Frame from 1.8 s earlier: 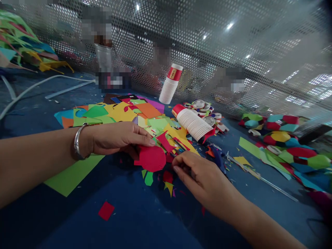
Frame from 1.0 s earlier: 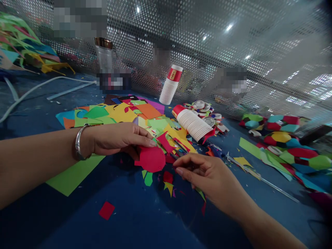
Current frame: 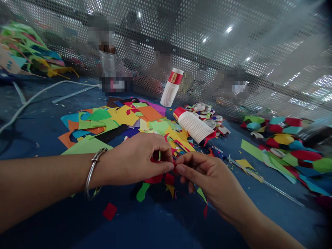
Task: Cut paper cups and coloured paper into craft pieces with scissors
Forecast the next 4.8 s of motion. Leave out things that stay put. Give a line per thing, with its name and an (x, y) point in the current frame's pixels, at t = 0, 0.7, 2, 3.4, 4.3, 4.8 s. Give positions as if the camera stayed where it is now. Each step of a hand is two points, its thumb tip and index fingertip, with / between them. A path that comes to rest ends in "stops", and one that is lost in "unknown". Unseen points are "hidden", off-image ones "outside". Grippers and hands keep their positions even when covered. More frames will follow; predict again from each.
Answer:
left hand: (175, 167)/(168, 167) (180, 156)/(166, 164) (177, 168)/(169, 169) (170, 165)/(170, 161) (182, 167)/(175, 169) (184, 161)/(175, 163)
right hand: (174, 164)/(174, 168) (174, 165)/(172, 164) (175, 167)/(174, 164) (179, 163)/(180, 165) (174, 169)/(176, 167) (178, 158)/(179, 161)

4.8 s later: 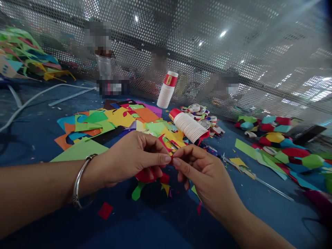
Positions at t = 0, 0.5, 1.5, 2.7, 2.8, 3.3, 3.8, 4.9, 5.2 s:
red round paper cutout: (146, 177) (146, 177) (146, 177) (146, 177) (146, 177) (146, 177) (146, 170) stops
left hand: (177, 160)/(168, 162) (174, 161)/(166, 164) (159, 134)/(155, 138) (162, 142)/(159, 141) (164, 144)/(160, 145) (159, 143)/(155, 142) (156, 172)/(158, 148) (156, 169)/(158, 148) (157, 170)/(157, 143)
right hand: (171, 157)/(173, 160) (171, 158)/(172, 159) (158, 164)/(159, 164) (163, 148)/(165, 152) (162, 149)/(163, 153) (157, 166)/(163, 176) (153, 179)/(162, 190) (150, 183)/(159, 195) (150, 183)/(158, 195)

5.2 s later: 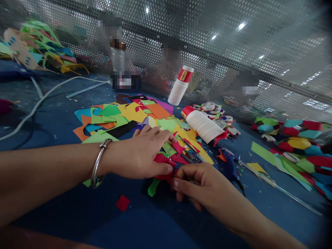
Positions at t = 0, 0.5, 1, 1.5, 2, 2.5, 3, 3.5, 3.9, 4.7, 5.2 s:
red round paper cutout: (163, 167) (163, 166) (162, 171) (163, 172) (164, 166) (162, 167) (161, 168) (167, 163) (169, 160) (181, 165) (184, 162)
cup-base turtle craft with green head: (157, 181) (157, 181) (157, 181) (157, 181) (157, 181) (157, 181) (157, 181) (165, 174) (167, 172) (176, 178) (178, 176)
left hand: (175, 169)/(173, 141) (171, 172)/(173, 142) (176, 160)/(173, 133) (175, 162)/(173, 136) (175, 177)/(174, 137) (172, 174)/(173, 142) (152, 177)/(173, 155) (160, 175)/(170, 155) (162, 173)/(171, 153) (166, 166)/(189, 152) (181, 164)/(184, 140)
right hand: (167, 182)/(175, 194) (168, 182)/(175, 196) (179, 163)/(185, 183) (183, 160)/(189, 179) (183, 159)/(189, 178) (184, 160)/(189, 178) (179, 164)/(187, 179) (185, 165)/(182, 168) (192, 169)/(183, 164) (192, 155)/(187, 153) (194, 155)/(191, 151)

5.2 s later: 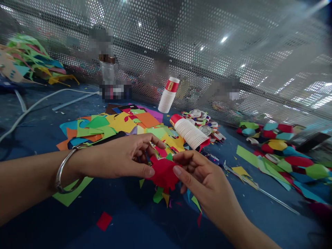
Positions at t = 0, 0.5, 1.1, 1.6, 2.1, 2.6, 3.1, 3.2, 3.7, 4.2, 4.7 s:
red round paper cutout: (164, 173) (169, 168) hidden hidden hidden hidden hidden hidden hidden hidden hidden
cup-base turtle craft with green head: (161, 187) (167, 153) (176, 174) (178, 181) (179, 176) (171, 149) (170, 146) (170, 148) (167, 150) (166, 150) (167, 154)
left hand: (160, 176)/(165, 151) (151, 156)/(162, 155) (159, 174)/(167, 182) (162, 188)/(170, 195) (161, 184)/(171, 194) (156, 157)/(173, 162) (155, 152)/(171, 156) (155, 151)/(173, 152) (155, 153)/(158, 131) (165, 152)/(159, 128) (166, 159)/(161, 129)
right hand: (172, 165)/(172, 161) (183, 155)/(181, 152) (191, 147)/(184, 148) (189, 151)/(181, 150) (193, 149)/(183, 150) (187, 151)/(179, 164) (176, 159)/(179, 175) (176, 160)/(178, 174) (175, 161)/(177, 174) (173, 164)/(175, 174) (180, 157)/(178, 164)

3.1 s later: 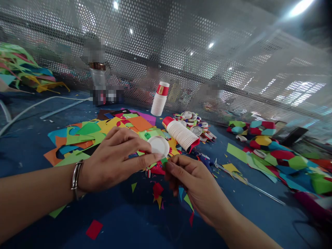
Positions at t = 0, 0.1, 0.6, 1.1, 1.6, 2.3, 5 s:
cup-base turtle craft with green head: (158, 148) (158, 149) (157, 152) (155, 153) (156, 156) (156, 152) (204, 124)
left hand: (145, 155)/(159, 157) (144, 154)/(160, 154) (145, 155)/(149, 134) (154, 154)/(149, 131) (155, 161)/(151, 132) (153, 157)/(148, 132) (139, 133)/(140, 132)
right hand: (164, 160)/(168, 175) (165, 161)/(168, 175) (165, 162)/(167, 175) (163, 165)/(166, 175) (169, 158)/(168, 165) (166, 162)/(167, 170) (211, 129)/(211, 128)

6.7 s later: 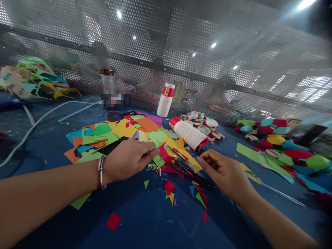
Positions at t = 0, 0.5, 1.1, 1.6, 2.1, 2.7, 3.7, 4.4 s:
red and white paper cup: (168, 91) (168, 91) (171, 91) (171, 85) (174, 74) (158, 139) (159, 141) (164, 142)
dark-handled scissors: (190, 171) (190, 171) (190, 171) (190, 171) (190, 171) (189, 170) (175, 150) (178, 146)
left hand: (159, 150)/(147, 159) (168, 114)/(163, 118) (174, 87)/(173, 85) (182, 78)/(178, 76) (172, 71)/(167, 72) (152, 130)/(156, 132) (159, 146)/(155, 134) (161, 144)/(155, 134)
right hand: (198, 158)/(202, 166) (200, 159)/(203, 168) (200, 161)/(203, 172) (200, 161)/(203, 173) (203, 159)/(206, 169) (192, 175)/(192, 177) (175, 144)/(177, 155) (177, 144)/(176, 147)

